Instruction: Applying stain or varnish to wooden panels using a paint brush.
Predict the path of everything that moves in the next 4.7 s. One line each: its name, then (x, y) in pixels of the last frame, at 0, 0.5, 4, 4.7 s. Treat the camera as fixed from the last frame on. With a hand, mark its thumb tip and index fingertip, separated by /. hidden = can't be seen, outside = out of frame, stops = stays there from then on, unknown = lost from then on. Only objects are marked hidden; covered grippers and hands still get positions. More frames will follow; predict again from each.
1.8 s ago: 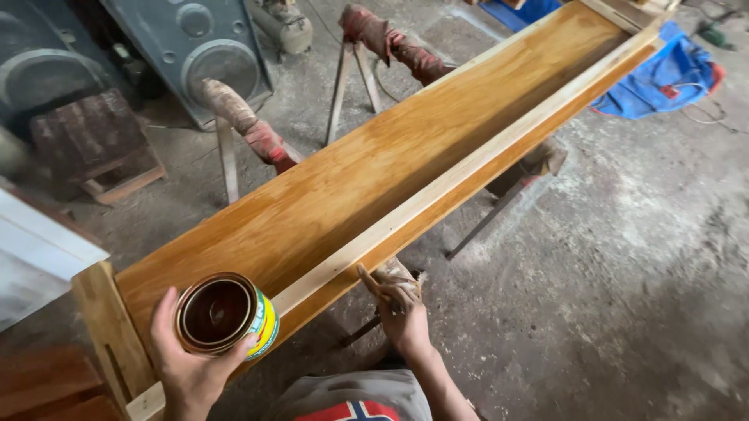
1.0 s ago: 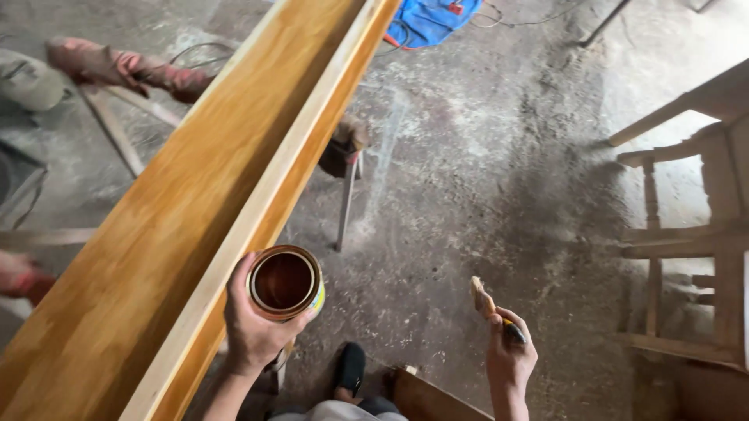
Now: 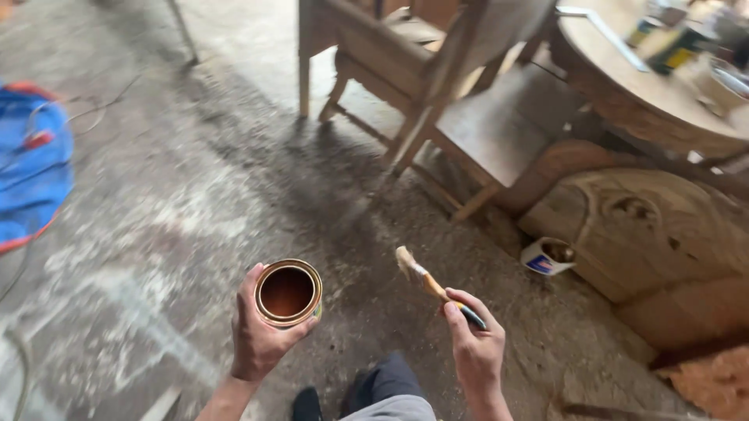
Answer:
open yellow and green can of wood stain: (289, 294) (428, 236) hidden hidden
paint brush with orange and black handle: (435, 288) (591, 345) hidden hidden
left hand: (313, 317)/(258, 266) (436, 267)/(415, 202) outside unknown
right hand: (451, 306)/(450, 291) (617, 372)/(611, 359) unknown

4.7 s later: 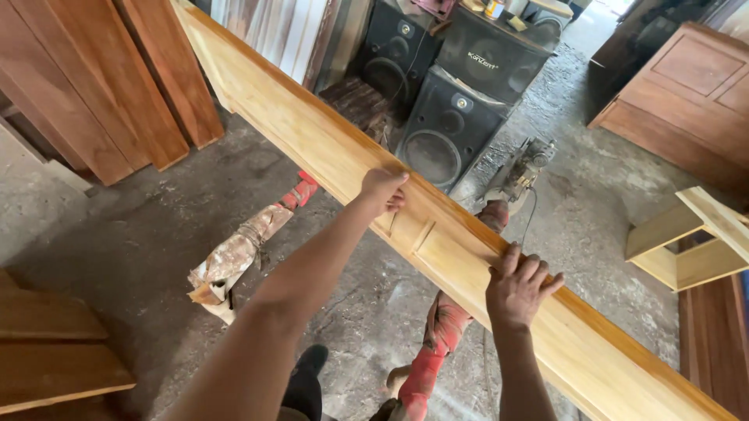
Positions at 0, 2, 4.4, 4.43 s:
long framed wooden panel: (421, 228) (405, 261) hidden hidden
left hand: (403, 176)/(395, 186) (297, 252)/(289, 261) outside outside
right hand: (491, 270)/(518, 243) (453, 253)/(458, 247) unknown

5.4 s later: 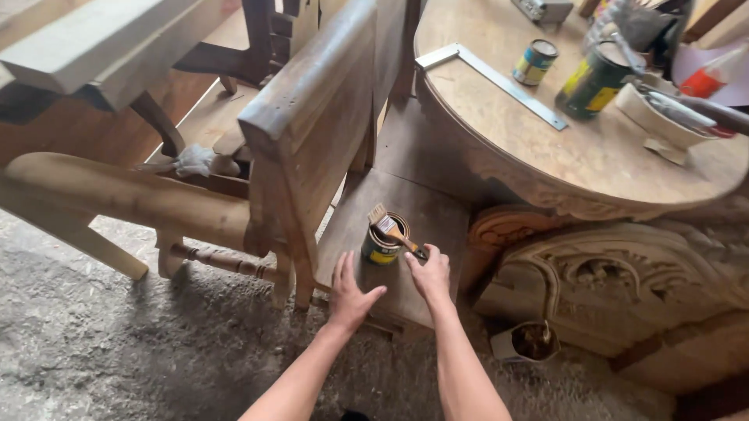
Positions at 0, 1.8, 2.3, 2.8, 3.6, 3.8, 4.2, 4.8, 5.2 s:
open yellow and green can of wood stain: (384, 241) outside outside hidden hidden hidden hidden hidden outside
paint brush with orange and black handle: (397, 233) hidden hidden hidden hidden hidden hidden hidden outside
left hand: (382, 290)/(349, 251) outside unknown

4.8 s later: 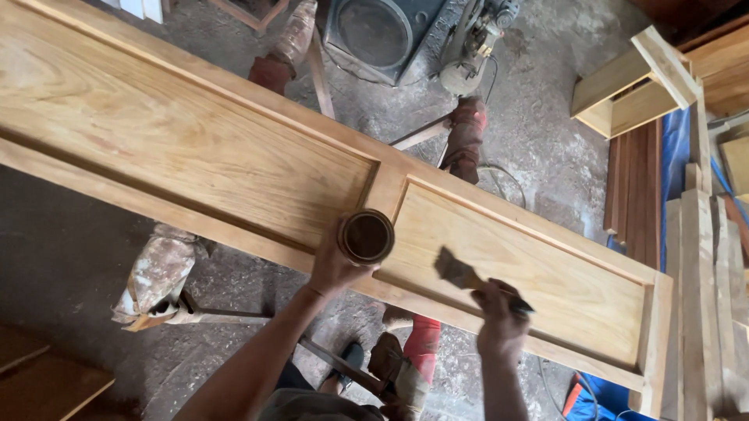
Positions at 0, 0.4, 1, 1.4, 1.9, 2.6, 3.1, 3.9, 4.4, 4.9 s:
open yellow and green can of wood stain: (366, 237) (315, 180) (305, 184) stops
paint brush with orange and black handle: (480, 284) (448, 237) (429, 210) (405, 229) (384, 266) (447, 296) (518, 319) (364, 306) (453, 334) (513, 355)
left hand: (380, 258)/(361, 218) (334, 205)/(295, 163) (313, 237)/(266, 184) (295, 260)/(271, 188) (290, 262)/(268, 193) (291, 263)/(268, 196) (297, 263)/(276, 194) (292, 263)/(276, 208) (284, 264)/(274, 194) (287, 263)/(277, 198)
right hand: (492, 287)/(491, 281) (452, 242)/(452, 239) (431, 207)/(435, 209) (407, 215)/(411, 222) (382, 252)/(385, 257) (437, 293)/(435, 291) (505, 317)/(504, 315) (382, 330)/(383, 318) (470, 352)/(468, 342) (531, 367)/(518, 371)

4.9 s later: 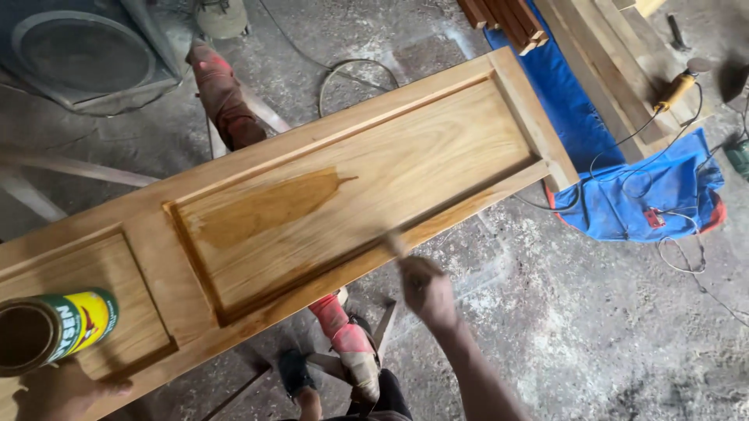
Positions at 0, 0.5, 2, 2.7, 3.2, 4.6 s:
paint brush with orange and black handle: (405, 257) (341, 254) (292, 211) (336, 150) (224, 182) (240, 297)
left hand: (146, 373)/(78, 331) (141, 366)/(94, 336) (142, 307)/(110, 304) (149, 299)/(119, 296) (149, 302)/(118, 298) (160, 299)/(137, 298)
right hand: (425, 253)/(419, 265) (354, 269)/(342, 255) (298, 206)/(300, 202) (309, 150)/(323, 159) (216, 187)/(210, 187) (260, 293)/(256, 287)

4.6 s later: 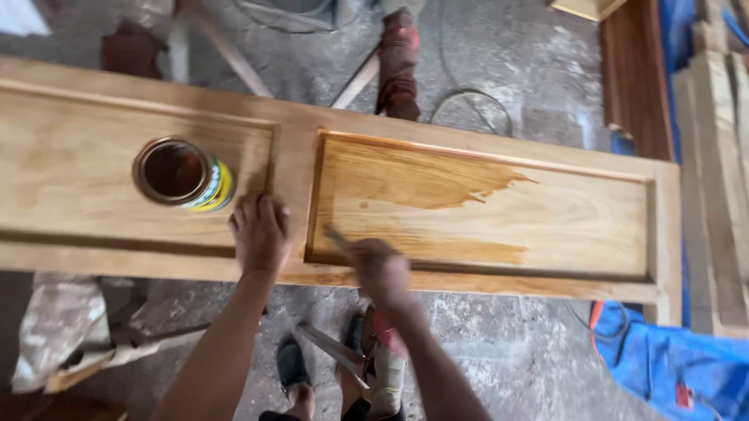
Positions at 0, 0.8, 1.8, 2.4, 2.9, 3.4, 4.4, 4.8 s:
open yellow and green can of wood stain: (184, 175) (184, 175) (184, 175) (184, 175) (184, 175) (184, 175) (228, 204) (262, 269)
paint brush with orange and black handle: (350, 248) (612, 273) (594, 274) (573, 260) (655, 269) (570, 276) (400, 228) (342, 224)
left hand: (285, 210)/(268, 197) (282, 206)/(266, 199) (308, 299)/(289, 280) (354, 375)/(335, 351) (425, 353)/(385, 333) (265, 213)/(180, 204) (252, 209)/(175, 170) (287, 283)/(223, 246)
right hand: (368, 254)/(368, 247) (595, 270)/(593, 271) (580, 273)/(567, 271) (569, 251)/(565, 265) (652, 269)/(648, 265) (570, 279)/(572, 275) (405, 229)/(406, 229) (343, 224)/(346, 224)

